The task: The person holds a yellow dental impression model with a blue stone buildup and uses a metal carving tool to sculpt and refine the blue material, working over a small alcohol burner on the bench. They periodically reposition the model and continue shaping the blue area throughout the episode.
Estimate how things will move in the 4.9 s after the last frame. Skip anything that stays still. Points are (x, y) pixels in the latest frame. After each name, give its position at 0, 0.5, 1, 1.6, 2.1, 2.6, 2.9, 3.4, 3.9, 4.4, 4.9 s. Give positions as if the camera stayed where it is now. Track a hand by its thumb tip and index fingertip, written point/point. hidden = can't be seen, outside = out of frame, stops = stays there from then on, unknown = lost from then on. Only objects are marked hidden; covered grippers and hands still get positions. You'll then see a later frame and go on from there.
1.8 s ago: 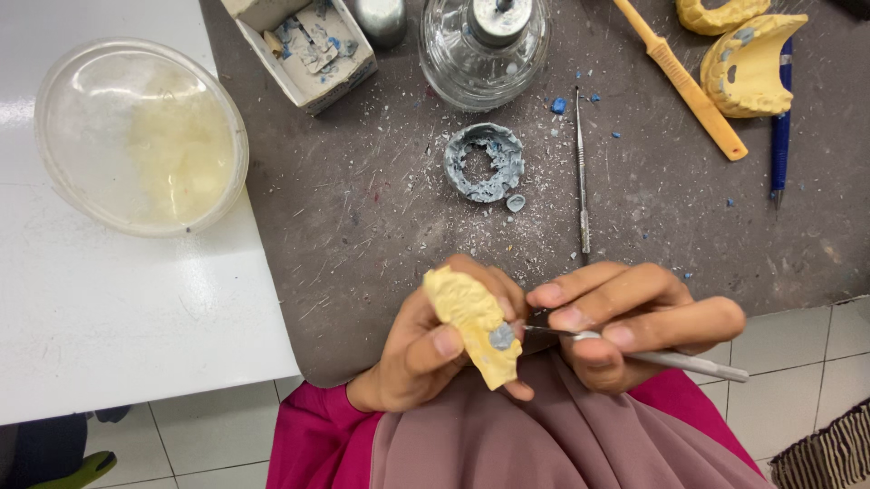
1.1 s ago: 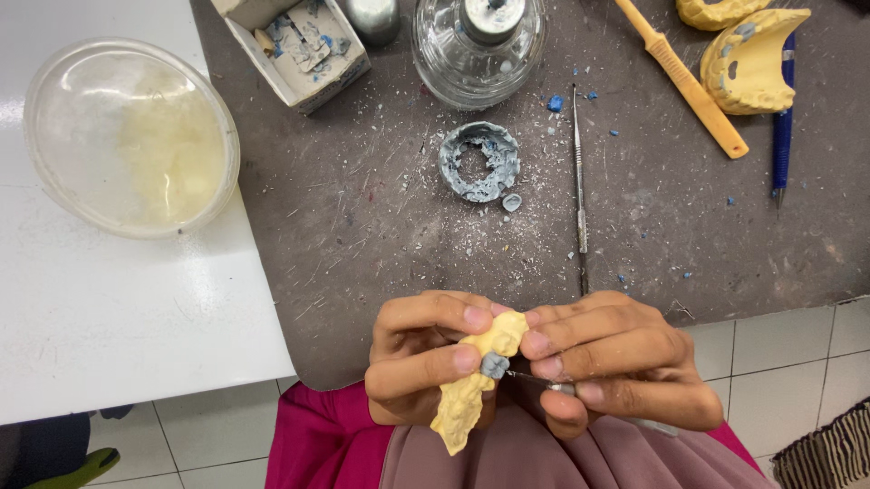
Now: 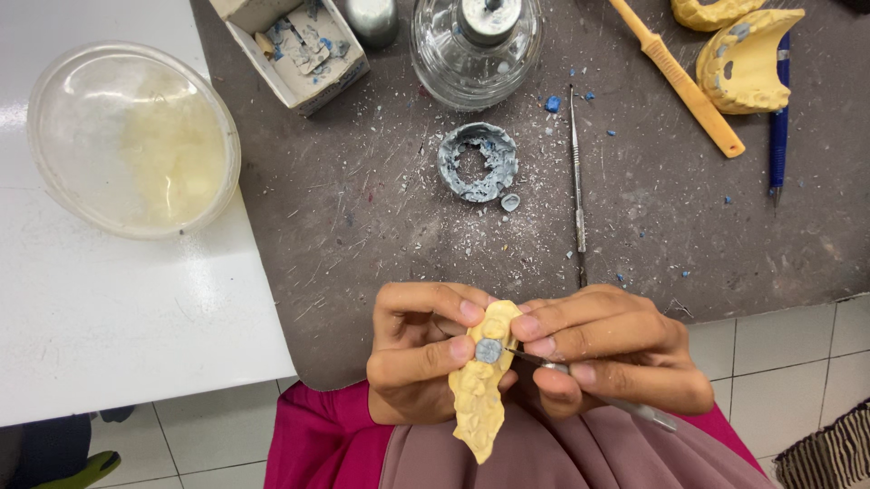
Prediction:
yellow partial dental model with blue wax tooth: (481, 378) (479, 377) (477, 373) (462, 361) (467, 362) (461, 363) (447, 345) (454, 342) (452, 338) (448, 333) (462, 366)
silver craft scalpel: (593, 388) (592, 390) (587, 387) (586, 389) (582, 384) (581, 386) (595, 383) (595, 381) (592, 381) (599, 365) (584, 393)
left hand: (520, 369)/(470, 341) (521, 368)/(460, 338) (517, 369)/(454, 336) (502, 360)/(448, 318) (507, 365)/(454, 323) (504, 362)/(453, 321) (464, 373)/(450, 308) (474, 366)/(455, 302) (474, 361)/(454, 300) (441, 359)/(468, 304) (498, 360)/(451, 336)
right hand: (536, 376)/(582, 360) (531, 371)/(580, 357) (520, 368)/(581, 361) (516, 365)/(571, 359) (519, 370)/(572, 356) (516, 364)/(573, 357) (531, 360)/(587, 348) (533, 359)/(583, 351) (532, 357)/(577, 353) (567, 354)/(629, 329) (532, 388)/(595, 383)

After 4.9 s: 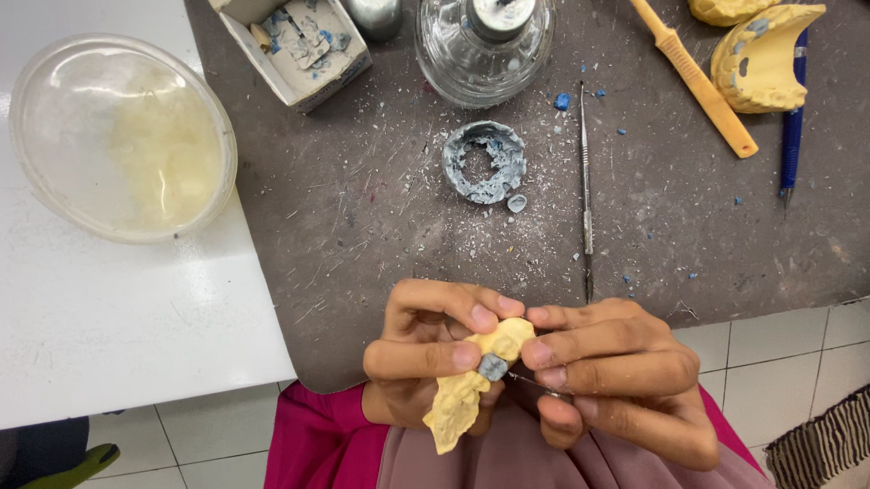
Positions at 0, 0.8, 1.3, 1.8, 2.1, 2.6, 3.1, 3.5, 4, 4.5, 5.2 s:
yellow partial dental model with blue wax tooth: (472, 380) (475, 379) (480, 383) (480, 378) (454, 356) (456, 335) (455, 308) (452, 302) (451, 343) (453, 354) (462, 327)
silver craft scalpel: (598, 410) (600, 403) (602, 407) (604, 402) (615, 392) (614, 392) (628, 386) (704, 360) (698, 344) (706, 389) (708, 396)
left hand: (508, 374)/(460, 350) (510, 368)/(461, 351) (522, 384)/(476, 382) (516, 380)/(486, 380) (471, 371)/(469, 304) (453, 364)/(488, 276) (438, 342)/(499, 271) (426, 327)/(505, 273) (463, 367)/(469, 310) (466, 377)/(478, 319) (462, 358)/(505, 300)
right hand: (544, 403)/(610, 400) (551, 391)/(608, 381) (549, 401)/(597, 381) (556, 380)/(597, 373) (570, 370)/(632, 357) (545, 365)/(607, 360) (592, 366)/(654, 335) (692, 347)/(671, 280) (712, 358)/(657, 286) (603, 396)/(648, 361) (646, 424)/(650, 355)

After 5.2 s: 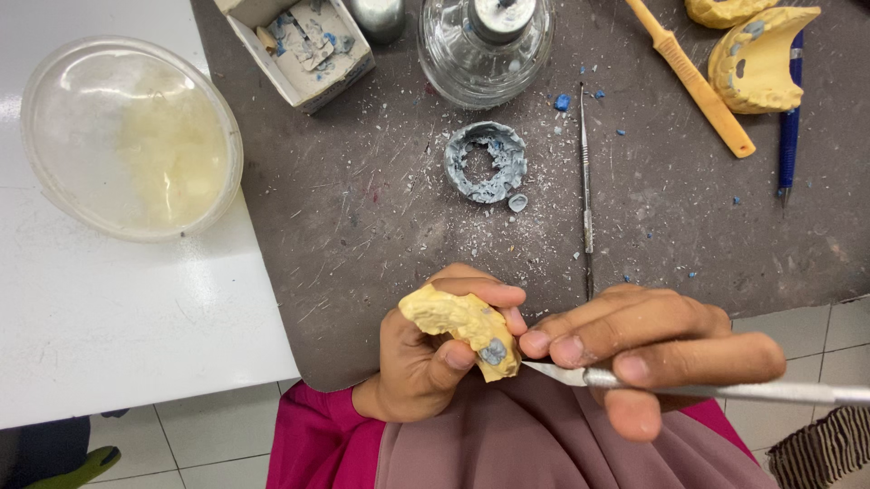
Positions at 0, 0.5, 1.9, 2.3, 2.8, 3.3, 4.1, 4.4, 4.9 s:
yellow partial dental model with blue wax tooth: (465, 323) (474, 320) (476, 326) (473, 326) (472, 326) (458, 346) (470, 355) (472, 355) (455, 340)
silver craft scalpel: (707, 387) (671, 330) (677, 334) (684, 337) (678, 345) (708, 357) (631, 405) (631, 405) (648, 390)
left hand: (466, 353)/(507, 297) (441, 336)/(521, 281) (428, 348)/(521, 287) (433, 342)/(522, 286) (440, 342)/(517, 283) (462, 381)/(480, 305) (505, 373)/(475, 361) (503, 376)/(475, 362) (457, 378)/(476, 291)
right hand: (646, 416)/(650, 348) (625, 372)/(605, 308) (614, 363)/(608, 314) (618, 367)/(613, 319) (606, 369)/(614, 321) (661, 385)/(662, 324) (555, 386)/(611, 368) (550, 378)/(599, 366) (591, 362)/(648, 345)

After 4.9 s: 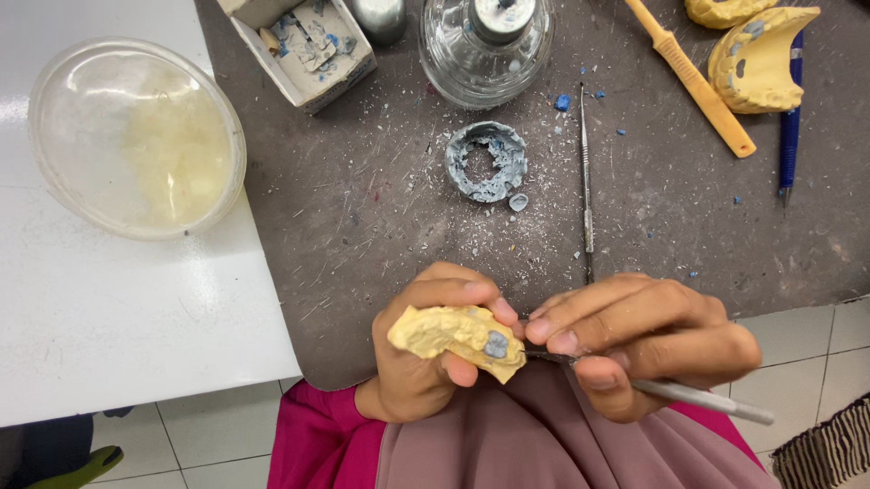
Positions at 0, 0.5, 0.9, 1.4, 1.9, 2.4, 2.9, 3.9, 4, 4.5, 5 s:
yellow partial dental model with blue wax tooth: (457, 337) (458, 332) (453, 346) (467, 343) (464, 349) (462, 332) (453, 331) (441, 345) (441, 345) (450, 329) (446, 310)
silver craft scalpel: (647, 386) (638, 383) (623, 374) (647, 344) (625, 363) (643, 355) (636, 362) (602, 378) (602, 379) (621, 371) (725, 363)
left hand: (459, 374)/(477, 289) (470, 369)/(487, 282) (476, 371)/(469, 315) (499, 361)/(468, 337) (507, 361)/(472, 343) (480, 354)/(478, 276) (472, 369)/(473, 259) (473, 389)/(471, 309) (474, 390)/(472, 309) (483, 363)/(459, 265) (454, 338)/(457, 270)
right hand: (591, 358)/(647, 341) (727, 449)/(564, 361) (542, 398)/(559, 344) (534, 343)/(598, 313) (515, 346)/(575, 337) (543, 341)/(597, 332) (527, 351)/(578, 347) (504, 362)/(564, 352) (504, 362)/(565, 354) (523, 339)/(586, 335) (640, 319)/(616, 267)

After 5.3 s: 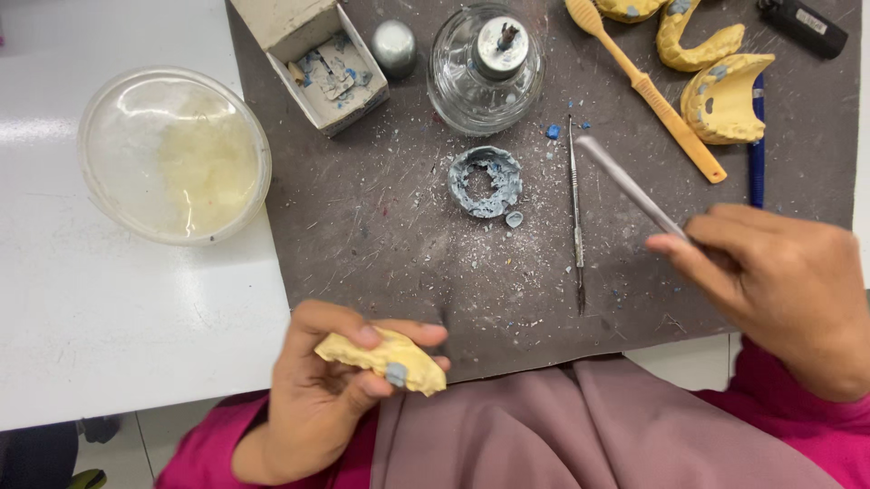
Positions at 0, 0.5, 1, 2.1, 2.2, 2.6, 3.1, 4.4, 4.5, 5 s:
yellow partial dental model with blue wax tooth: (383, 359) (372, 233) (417, 166) (448, 145) (462, 160) (489, 202) (488, 197) (487, 205) stops
silver craft scalpel: (652, 211) (644, 102) stops
thin double-ended metal wax carver: (576, 212) (603, 220) (642, 229) (681, 92) (654, 141) (638, 153) (630, 175) (628, 165) (630, 170) (633, 176)
left hand: (382, 377)/(370, 335) (386, 249)/(379, 205) (435, 167)/(460, 142) (400, 148)/(459, 105) (419, 167)/(475, 126) (465, 240)/(495, 157) (460, 234)/(500, 154) (461, 237)/(500, 163) stops
right hand: (650, 246)/(701, 250) (665, 230)/(585, 216) (649, 223)/(643, 203) (691, 162)/(638, 162) (613, 206)/(620, 182) (570, 221)/(580, 180) (560, 210)/(562, 191) (562, 200)/(613, 195) (560, 200)/(600, 197) (566, 201)/(567, 184)

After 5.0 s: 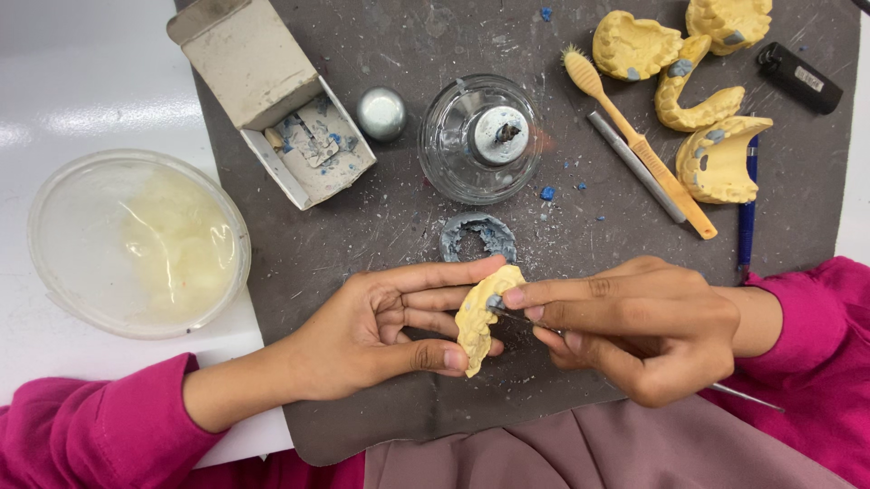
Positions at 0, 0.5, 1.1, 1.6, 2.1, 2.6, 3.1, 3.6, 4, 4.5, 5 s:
yellow partial dental model with blue wax tooth: (481, 315) (481, 318) (481, 334) (480, 331) (480, 329) (479, 328) (479, 330) (480, 331) (460, 329) (450, 337) (458, 340)
thin double-ended metal wax carver: (636, 359) (639, 364) (639, 391) (642, 384) (637, 381) (637, 381) (633, 383) (634, 377) (638, 324) (647, 272) (667, 337)
left hand: (455, 355)/(493, 263) (459, 362)/(491, 261) (457, 377)/(492, 274) (458, 375)/(492, 271) (457, 372)/(491, 269) (460, 373)/(489, 269) (462, 376)/(488, 270) (463, 377)/(491, 270) (458, 354)/(493, 289) (464, 353)/(473, 324) (459, 358)/(475, 309)
right hand: (562, 321)/(564, 314) (551, 333)/(579, 333) (542, 359)/(562, 361) (540, 349)/(557, 353) (545, 347)/(560, 352) (542, 338)/(559, 338) (544, 337)/(571, 347) (543, 334)/(564, 337) (550, 317)/(549, 301) (537, 328)/(554, 310) (541, 348)/(558, 335)

